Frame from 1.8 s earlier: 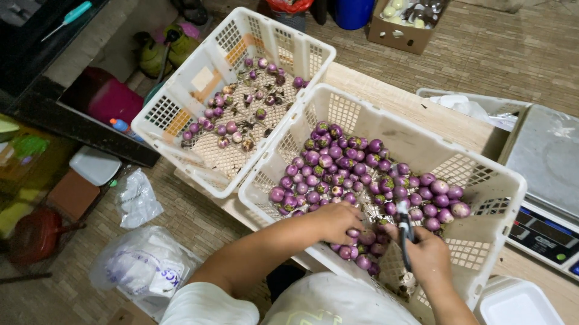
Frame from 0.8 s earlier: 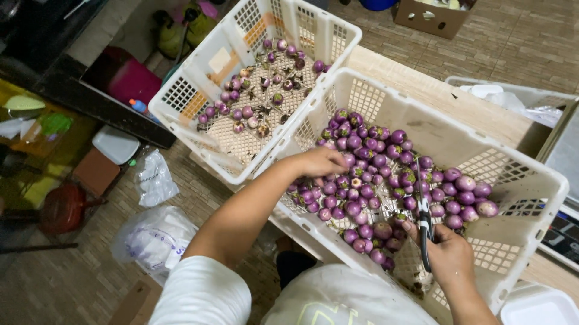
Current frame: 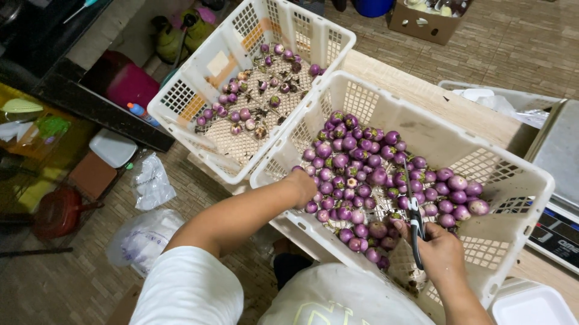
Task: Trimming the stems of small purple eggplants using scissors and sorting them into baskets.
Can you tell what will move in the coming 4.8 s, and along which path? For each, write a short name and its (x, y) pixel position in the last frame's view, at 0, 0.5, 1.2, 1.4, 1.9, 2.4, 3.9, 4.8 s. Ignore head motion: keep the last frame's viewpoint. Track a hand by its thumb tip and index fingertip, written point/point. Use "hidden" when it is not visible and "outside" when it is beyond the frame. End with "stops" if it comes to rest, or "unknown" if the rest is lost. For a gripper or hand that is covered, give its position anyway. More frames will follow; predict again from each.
black and white scissors: (413, 209) (406, 208) (401, 214) (397, 215) (408, 208) (394, 215) (408, 208) (397, 214)
small purple eggplant: hidden (339, 177) (376, 190) (375, 191) hidden hidden hidden hidden
small purple eggplant: hidden hidden hidden hidden hidden hidden (359, 215) (377, 186)
left hand: (301, 202)/(297, 197) (336, 182)/(338, 173) (384, 203)/(382, 187) (379, 202)/(376, 185) (353, 200)/(344, 197) (364, 196)/(367, 180) (337, 217)/(352, 215) (374, 194)/(382, 181)
right hand: (399, 224)/(406, 238) (395, 227)/(401, 236) (382, 228)/(404, 231) (386, 233)/(405, 247) (403, 225)/(412, 244) (386, 234)/(405, 245) (403, 226)/(410, 242) (387, 234)/(405, 236)

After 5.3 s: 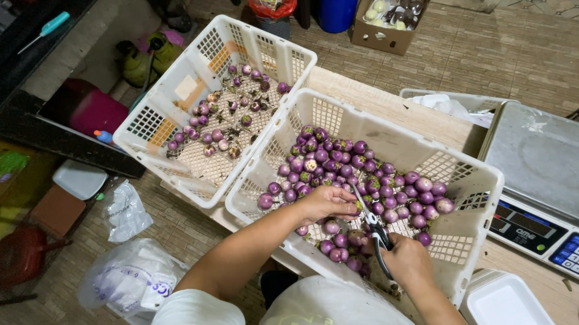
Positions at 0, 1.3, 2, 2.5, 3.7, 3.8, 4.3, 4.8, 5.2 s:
black and white scissors: (371, 219) (415, 178) (416, 175) (413, 177) (411, 177) stops
small purple eggplant: hidden hidden (245, 96) (228, 107) stops
pale purple eggplant: hidden hidden hidden hidden (353, 166) (357, 181) (357, 202) (159, 138) (116, 153)
left hand: (352, 211)/(357, 201) (337, 181)/(342, 174) (261, 111)/(237, 85) (343, 181)/(325, 163) (348, 171)/(356, 152) (355, 190)/(362, 166) (353, 210)/(365, 194) (288, 155)/(290, 147) (284, 183)/(291, 173)
right hand: (374, 243)/(381, 254) (396, 198)/(408, 205) (397, 193)/(411, 204) (395, 196)/(408, 206) (398, 193)/(406, 201) (395, 194)/(405, 200) (397, 197)/(403, 203) (396, 196)/(408, 196) (399, 196)/(405, 203)

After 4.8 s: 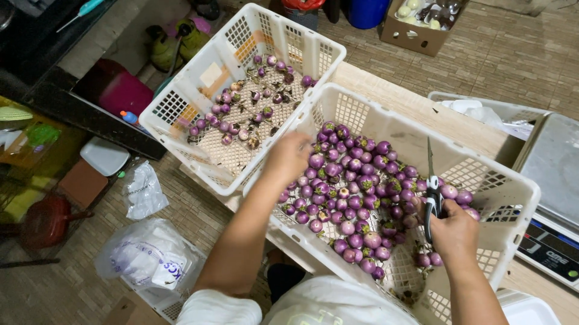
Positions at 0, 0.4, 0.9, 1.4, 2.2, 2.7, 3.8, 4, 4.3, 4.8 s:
black and white scissors: (432, 185) (432, 185) (433, 185) (431, 185) (431, 185) (399, 199) (383, 203) (375, 207) (376, 205) (384, 203)
pale purple eggplant: (184, 122) (142, 133) hidden hidden hidden hidden hidden hidden hidden hidden
larger round purple eggplant: (282, 195) hidden hidden hidden hidden (352, 168) (363, 182) (360, 186) (363, 183) (368, 188)
left hand: (311, 150)/(313, 142) (302, 178)/(310, 168) (316, 181)/(325, 166) (331, 169)/(327, 143) (277, 197)/(291, 191) (356, 182)/(348, 158) (364, 187)/(364, 172) (354, 168)/(356, 178) (354, 170)/(358, 181) (368, 203)/(362, 183)
right hand: (419, 202)/(431, 203) (422, 202)/(428, 210) (424, 205)/(429, 214) (419, 203)/(429, 208) (420, 205)/(431, 220) (392, 227)/(407, 219) (375, 223)/(393, 241) (376, 226)/(387, 247) (376, 226)/(387, 246) (373, 222)/(395, 208)

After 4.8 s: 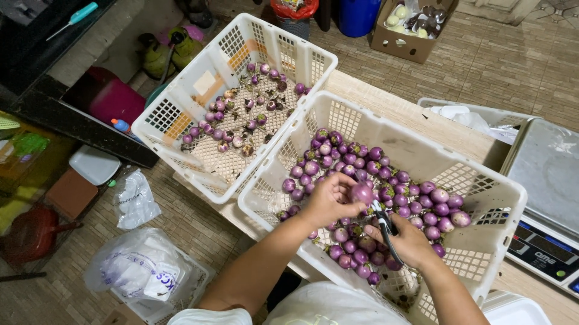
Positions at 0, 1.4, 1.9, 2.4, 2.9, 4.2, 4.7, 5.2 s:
larger round purple eggplant: (362, 194) (350, 178) (349, 180) (351, 183) (348, 177) (352, 178) (357, 192) (356, 187)
left hand: (361, 209)/(355, 188) (350, 186)/(354, 164) (348, 184)/(353, 166) (348, 178)/(356, 177) (340, 168)/(355, 181) (348, 179)/(355, 174) (356, 185)/(363, 191) (348, 174)/(363, 192)
right hand: (367, 227)/(389, 213) (373, 227)/(390, 215) (386, 228)/(393, 233) (381, 228)/(396, 232) (367, 232)/(382, 235) (372, 230)/(386, 242) (365, 229)/(392, 234) (370, 223)/(380, 225)

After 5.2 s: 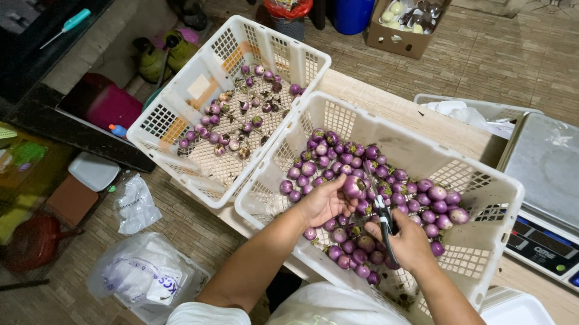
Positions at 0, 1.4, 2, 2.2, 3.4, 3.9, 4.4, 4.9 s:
black and white scissors: (380, 204) (405, 191) (400, 194) (400, 194) (382, 204) (379, 205) stops
larger round purple eggplant: (353, 187) hidden (340, 248) stops
small purple eggplant: hidden hidden (309, 171) (311, 173) (350, 175) (348, 179) stops
left hand: (344, 175)/(360, 191) (363, 224)/(350, 224) (299, 182)/(313, 159) (309, 184)/(316, 157) (349, 188)/(349, 167) stops
right hand: (367, 223)/(378, 224) (390, 208)/(405, 225) (393, 213)/(402, 220) (389, 212)/(403, 224) (372, 222)/(399, 224) (392, 228)/(394, 229) (380, 224)/(395, 234) (383, 230)/(396, 229)

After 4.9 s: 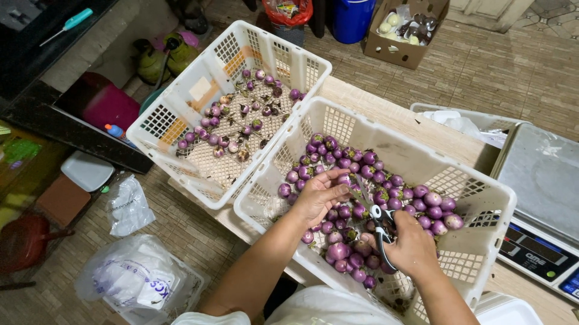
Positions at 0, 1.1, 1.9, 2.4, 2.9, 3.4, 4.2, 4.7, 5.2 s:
left hand: (347, 190)/(348, 172) (347, 185)/(353, 183) (341, 173)/(352, 187) (346, 183)/(349, 179) (347, 184)/(349, 184) (347, 178)/(357, 197) (352, 192)/(352, 185) (354, 194)/(357, 177) (348, 191)/(352, 175)
right hand: (380, 234)/(393, 234) (371, 231)/(381, 236) (369, 228)/(388, 237) (365, 234)/(383, 230) (370, 232)/(378, 234) (373, 232)/(389, 234) (366, 234)/(387, 236) (371, 228)/(378, 227) (387, 232)/(395, 239)

